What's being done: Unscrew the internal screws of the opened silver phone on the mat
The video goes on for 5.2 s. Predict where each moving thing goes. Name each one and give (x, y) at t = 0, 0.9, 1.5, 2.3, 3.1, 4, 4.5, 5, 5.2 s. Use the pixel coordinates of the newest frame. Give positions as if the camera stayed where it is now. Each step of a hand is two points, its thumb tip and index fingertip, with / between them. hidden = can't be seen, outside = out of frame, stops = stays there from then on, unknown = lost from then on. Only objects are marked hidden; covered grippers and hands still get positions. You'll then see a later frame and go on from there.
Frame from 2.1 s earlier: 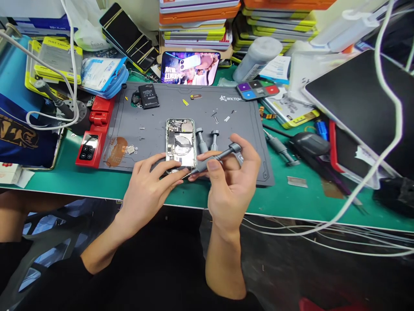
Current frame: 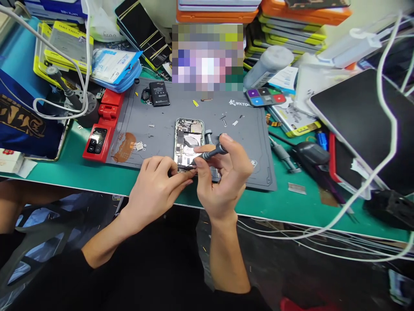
grey precision screwdriver: (210, 154) (205, 156) (209, 153) (207, 156) (231, 161) (226, 162) stops
right hand: (197, 163)/(226, 142) (205, 160)/(220, 142) (205, 157)/(223, 139) (207, 161)/(221, 143) (223, 165)/(255, 140) (217, 166)/(248, 139) (214, 168)/(249, 139) (214, 167)/(244, 141) (215, 166)/(244, 141)

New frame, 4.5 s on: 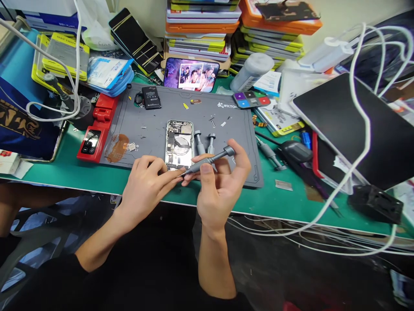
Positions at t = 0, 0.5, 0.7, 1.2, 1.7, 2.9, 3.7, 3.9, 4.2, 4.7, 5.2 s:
grey precision screwdriver: (208, 162) (206, 161) (208, 161) (208, 161) (208, 161) (207, 161) (214, 162) (227, 162) (217, 158) (206, 158) (201, 160)
left hand: (179, 178)/(182, 170) (180, 179)/(181, 169) (180, 179)/(181, 169) (180, 180)/(181, 170) (180, 180)/(182, 169) (179, 181)/(183, 170) (180, 181)/(184, 169) (179, 179)/(182, 168) (167, 173)/(167, 184) (168, 171)/(163, 185) (170, 172)/(163, 186)
right hand: (201, 166)/(228, 139) (201, 166)/(225, 141) (202, 165)/(225, 140) (204, 165)/(227, 142) (204, 165)/(227, 141) (203, 166)/(225, 141) (210, 166)/(236, 141) (220, 166)/(259, 141) (204, 165)/(239, 141) (194, 167)/(223, 146) (185, 168)/(215, 151)

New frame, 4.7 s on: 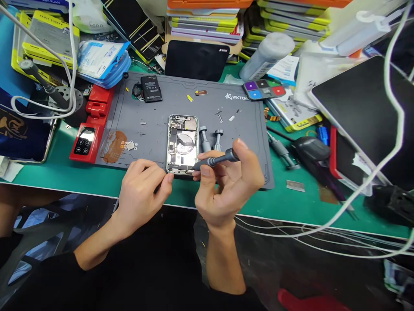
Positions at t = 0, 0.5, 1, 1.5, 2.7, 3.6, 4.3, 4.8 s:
grey precision screwdriver: (214, 161) (207, 163) (211, 166) (211, 163) (225, 165) (218, 165) (220, 165) (228, 163)
left hand: (169, 173)/(164, 188) (172, 174)/(164, 189) (172, 173)/(166, 185) (181, 182)/(185, 175) (183, 181)/(180, 179) stops
right hand: (199, 170)/(237, 149) (188, 170)/(227, 156) (213, 176)/(235, 158) (198, 170)/(232, 155) (208, 174)/(255, 143) (204, 173)/(239, 144) (203, 174)/(242, 144) (206, 170)/(254, 156)

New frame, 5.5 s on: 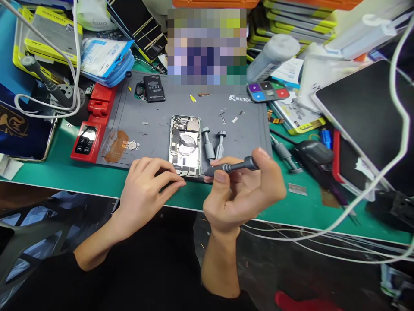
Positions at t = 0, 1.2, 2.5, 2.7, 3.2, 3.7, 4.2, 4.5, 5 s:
grey precision screwdriver: (230, 167) (234, 174) (236, 171) (231, 170) (229, 168) (229, 168) (226, 168) (223, 166) (221, 172)
right hand: (213, 174)/(260, 154) (215, 182)/(275, 166) (218, 177)/(275, 162) (212, 176)/(260, 161) (215, 176)/(263, 159) (216, 176)/(261, 159) (211, 175)/(255, 160) (201, 171)/(249, 159) (217, 175)/(242, 161)

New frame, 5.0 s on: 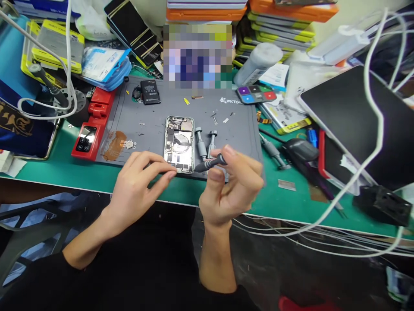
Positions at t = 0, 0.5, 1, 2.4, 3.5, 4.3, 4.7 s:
grey precision screwdriver: (209, 164) (211, 163) (219, 161) (215, 164) (212, 165) (216, 162) (219, 160)
small silver metal plate: (129, 143) (129, 143) (129, 143) (129, 143) (129, 143) (142, 155) (152, 158)
left hand: (173, 172)/(175, 170) (186, 99)/(185, 77) (176, 93)/(175, 75) (169, 94)/(171, 81) (169, 66)/(166, 76) (141, 157)/(145, 151) (147, 166)/(150, 150)
right hand: (206, 168)/(225, 153) (207, 167)/(223, 154) (207, 168)/(227, 155) (205, 168)/(234, 155) (204, 169)/(231, 156) (207, 167)/(237, 153) (206, 167)/(235, 151)

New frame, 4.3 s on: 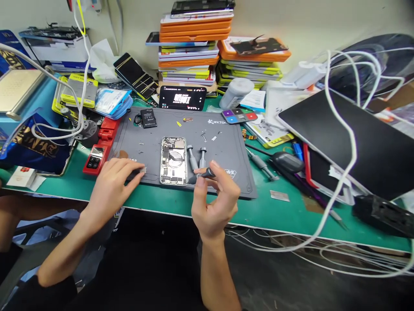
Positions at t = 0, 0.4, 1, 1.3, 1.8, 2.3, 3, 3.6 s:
small silver metal plate: (143, 170) (151, 173) (149, 157) (164, 170) stops
blue snack bag with gold lettering: (38, 145) (38, 145) (38, 145) (38, 145) (38, 145) (38, 145) (48, 149) (26, 147)
left hand: (142, 172)/(146, 167) (148, 180)/(150, 166) (147, 161)/(147, 157) (164, 173)/(162, 168) (165, 175)/(165, 165) (143, 177)/(145, 172) (74, 167)/(6, 155) (25, 155)/(24, 148)
right hand: (198, 180)/(214, 167) (196, 180)/(213, 166) (195, 181)/(218, 166) (195, 181)/(218, 165) (196, 180)/(218, 165) (193, 178)/(214, 159) (191, 181)/(214, 162) (191, 178)/(210, 157)

